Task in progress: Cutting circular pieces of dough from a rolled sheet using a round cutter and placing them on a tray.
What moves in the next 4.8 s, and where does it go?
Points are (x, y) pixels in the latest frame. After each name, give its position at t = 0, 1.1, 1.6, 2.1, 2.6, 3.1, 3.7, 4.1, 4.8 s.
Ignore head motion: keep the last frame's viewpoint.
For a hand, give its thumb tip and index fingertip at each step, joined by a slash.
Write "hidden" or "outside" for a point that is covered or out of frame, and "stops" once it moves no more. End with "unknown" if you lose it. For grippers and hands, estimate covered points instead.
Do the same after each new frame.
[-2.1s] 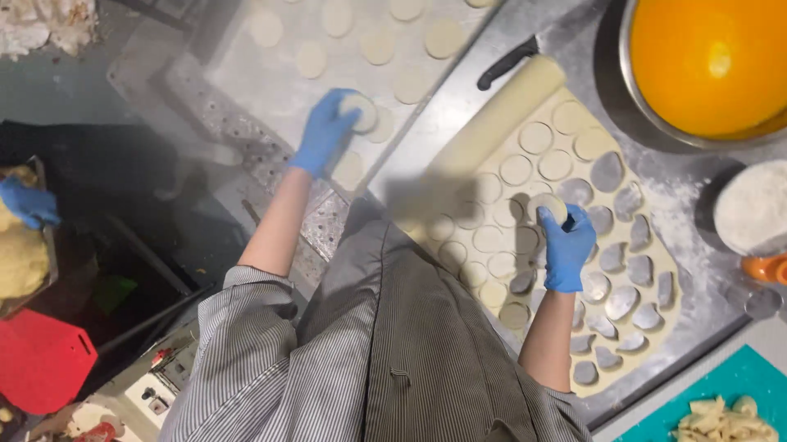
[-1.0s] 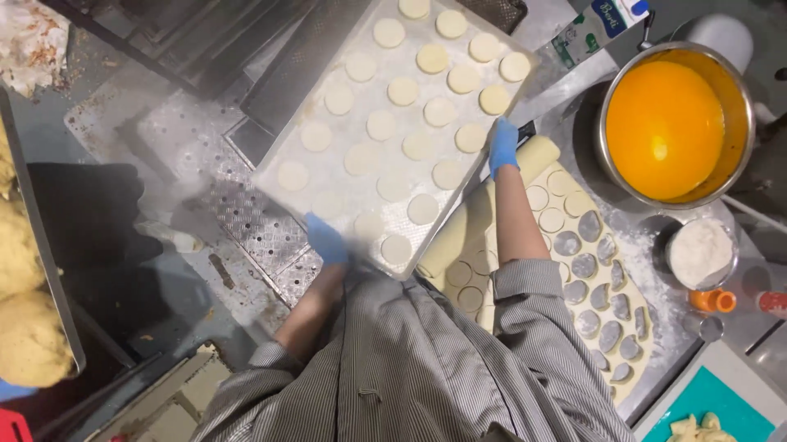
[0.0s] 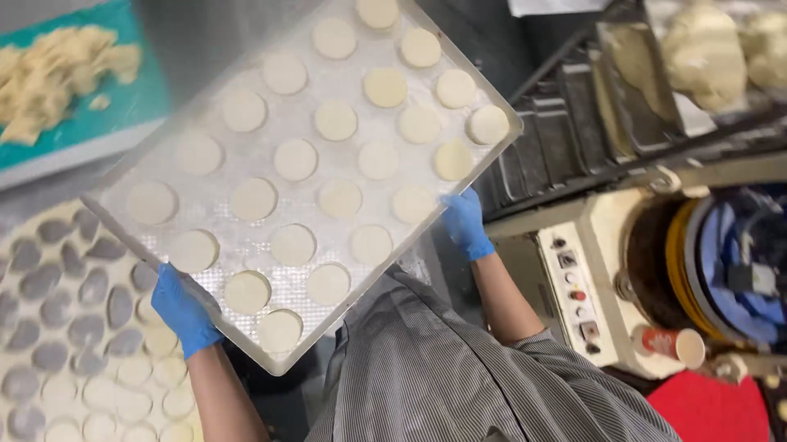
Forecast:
metal baking tray with dough rounds: (307, 178) outside hidden hidden hidden hidden hidden hidden hidden
perforated metal baking tray: hidden hidden hidden hidden hidden (550, 244) (540, 249) (507, 226) (468, 84)
left hand: (167, 267)/(182, 273) outside unknown
right hand: (448, 199)/(443, 184) outside outside outside (642, 236)/(634, 234) (610, 253)/(606, 245) (655, 276)/(626, 267) (638, 249)/(609, 239) (611, 87)/(589, 109)

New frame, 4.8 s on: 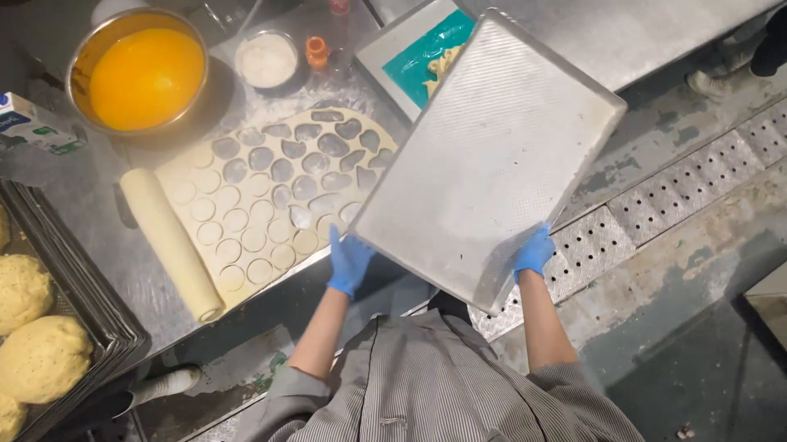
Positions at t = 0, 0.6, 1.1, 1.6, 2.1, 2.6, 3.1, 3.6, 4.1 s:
perforated metal baking tray: (489, 160) (427, 114) (430, 106) (422, 109) (428, 105) (443, 91) (425, 86) stops
left hand: (335, 226)/(366, 220) (376, 184)/(377, 183) (378, 176)/(378, 177) (376, 173)/(381, 182) (377, 169)/(380, 182) (317, 173)/(324, 183) (200, 171)/(197, 169) (171, 185)/(167, 181) (166, 179)/(164, 177)
right hand: (547, 222)/(529, 232) (499, 96)/(501, 107) (491, 97)/(500, 103) (485, 99)/(493, 101) (484, 100)/(503, 97) (387, 135)/(390, 112) (295, 158)/(292, 143) (207, 164)/(200, 151) (207, 151)/(211, 147)

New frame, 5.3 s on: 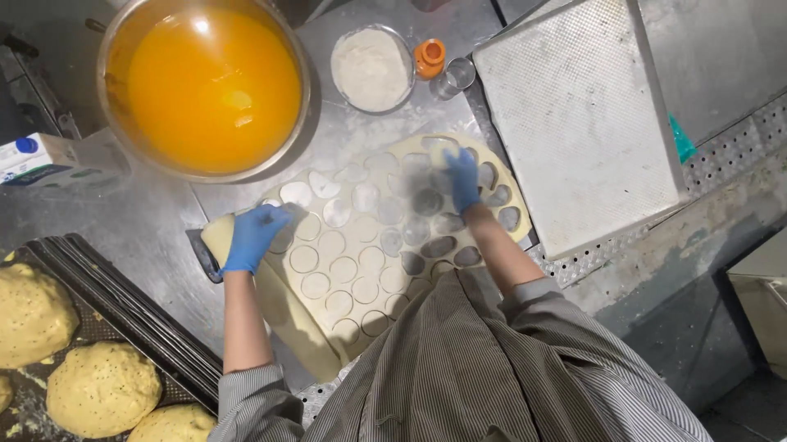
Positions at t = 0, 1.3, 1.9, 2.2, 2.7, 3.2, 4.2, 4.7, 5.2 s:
dough round: (448, 155) (487, 74) stops
dough round: hidden (262, 193) (238, 198) (284, 190) (537, 76) (519, 66) stops
dough round: hidden hidden hidden hidden hidden hidden (329, 233) (562, 45) (548, 54)
dough round: hidden hidden hidden hidden hidden hidden hidden (326, 191) (536, 87)
left hand: (290, 223)/(283, 219) (231, 211)/(224, 202) (260, 287)/(258, 272) (269, 233)/(256, 223) (306, 234)/(298, 222) (286, 234)/(280, 230) (259, 233)/(258, 237) (320, 192)/(317, 187) (504, 130)/(493, 111)
right hand: (442, 164)/(444, 150) (348, 189)/(343, 181) (236, 202)/(242, 181) (290, 198)/(279, 177) (538, 73)/(547, 56) (362, 195)/(353, 191) (338, 233)/(338, 224) (557, 51)/(568, 32) (530, 85)/(536, 69)

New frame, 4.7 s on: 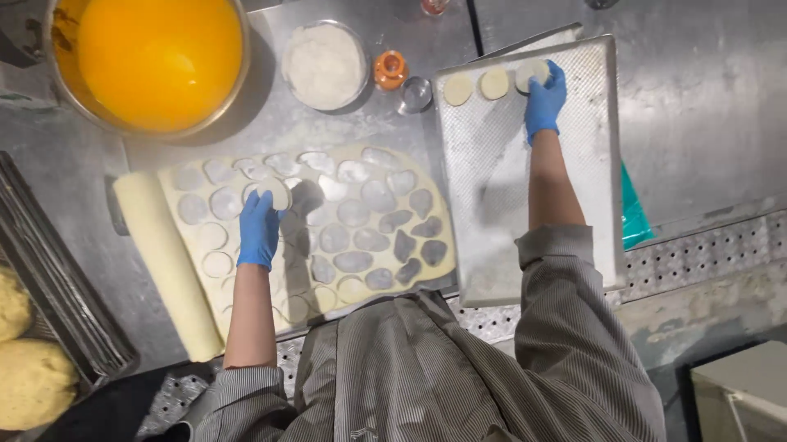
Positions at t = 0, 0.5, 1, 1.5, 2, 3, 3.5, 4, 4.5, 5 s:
dough round: (531, 76) (511, 91) stops
dough round: (271, 195) (504, 113) (574, 71) stops
dough round: hidden hidden hidden (304, 217) (274, 227) (463, 151) stops
dough round: hidden hidden hidden hidden (227, 233) (487, 128) (506, 143) stops
dough round: hidden hidden hidden hidden hidden hidden hidden (284, 269) (311, 247) (535, 153)
left hand: (268, 194)/(268, 186) (458, 159)/(451, 136) (247, 244)/(242, 234) (224, 216)/(228, 217) (241, 245)/(233, 231) (406, 192)/(407, 177) (217, 262)/(200, 251) (220, 260)/(207, 258) (297, 239)/(308, 232) (337, 235)/(343, 230)
right hand: (532, 78)/(546, 59) (500, 109)/(509, 93) (408, 174)/(411, 151) (307, 201)/(295, 193) (279, 228)/(284, 212) (487, 133)/(500, 117) (325, 243)/(316, 236) (287, 268)/(285, 255) (313, 251)/(315, 230) (538, 148)/(550, 145)

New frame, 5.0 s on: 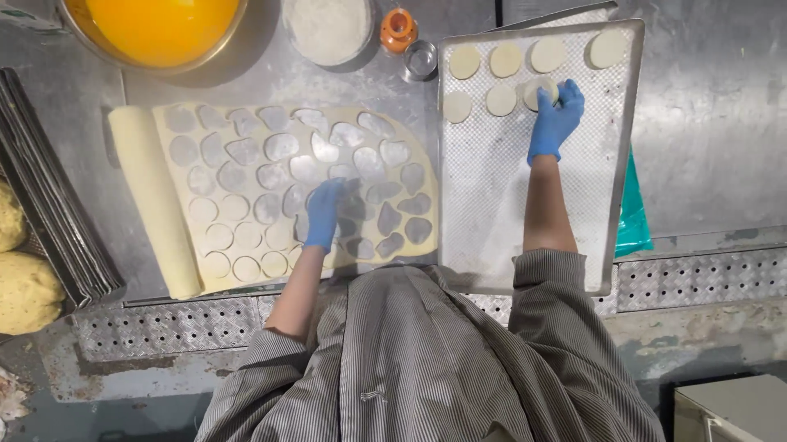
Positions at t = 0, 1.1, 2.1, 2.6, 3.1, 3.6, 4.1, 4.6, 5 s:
dough round: (540, 93) (552, 74) stops
dough round: hidden (316, 249) (320, 243) (490, 140) (465, 133) stops
dough round: hidden hidden (267, 236) (375, 170) (512, 133) (500, 107) stops
dough round: hidden hidden hidden hidden (342, 283) (342, 283) (330, 277) (353, 263) (489, 183)
left hand: (334, 186)/(341, 182) (248, 222)/(247, 216) (288, 224)/(284, 220) (369, 167)/(366, 160) (369, 180)/(349, 166) (245, 229)/(245, 226) (242, 237)/(238, 232) (234, 241)/(235, 234) (234, 219)/(222, 216)
right hand: (544, 90)/(556, 86) (347, 202)/(337, 197) (343, 233)/(342, 217) (485, 132)/(497, 117) (513, 132)/(521, 114) (409, 219)/(403, 212) (374, 247)/(371, 234) (382, 242)/(387, 235) (502, 172)/(504, 159)

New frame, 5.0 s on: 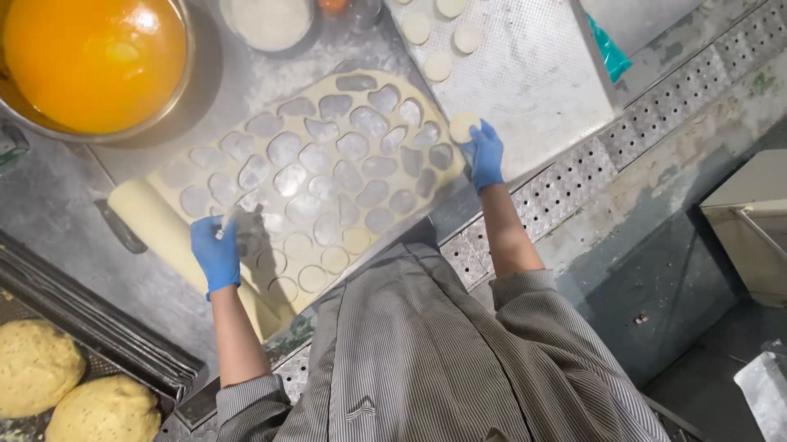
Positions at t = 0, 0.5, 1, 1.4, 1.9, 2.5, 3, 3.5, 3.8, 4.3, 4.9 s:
dough round: (464, 128) (499, 50) (543, 53) stops
dough round: (229, 221) (321, 154) (499, 63) (585, 28) stops
dough round: hidden (258, 252) (258, 252) (258, 252) (258, 252) (241, 254) (231, 231) (436, 136) (494, 125) stops
dough round: hidden hidden (304, 253) (304, 253) (304, 253) (304, 253) (311, 259) (402, 249) (534, 146) (551, 93) (500, 134)
left hand: (237, 223)/(224, 222) (303, 163)/(300, 154) (415, 129)/(405, 112) (216, 223)/(206, 214) (251, 230)/(243, 228) (255, 248)/(236, 249) (234, 231)/(229, 222) (422, 136)/(420, 130) (483, 123)/(479, 120) (445, 144)/(437, 125) (287, 269)/(285, 264)
right hand: (473, 127)/(473, 117) (497, 55)/(506, 39) (494, 65)/(502, 47) (448, 120)/(457, 97) (318, 208)/(306, 208) (300, 246)/(295, 237) (316, 260)/(316, 255) (383, 248)/(376, 240) (513, 155)/(510, 147) (520, 113)/(541, 89) (348, 246)/(340, 242)

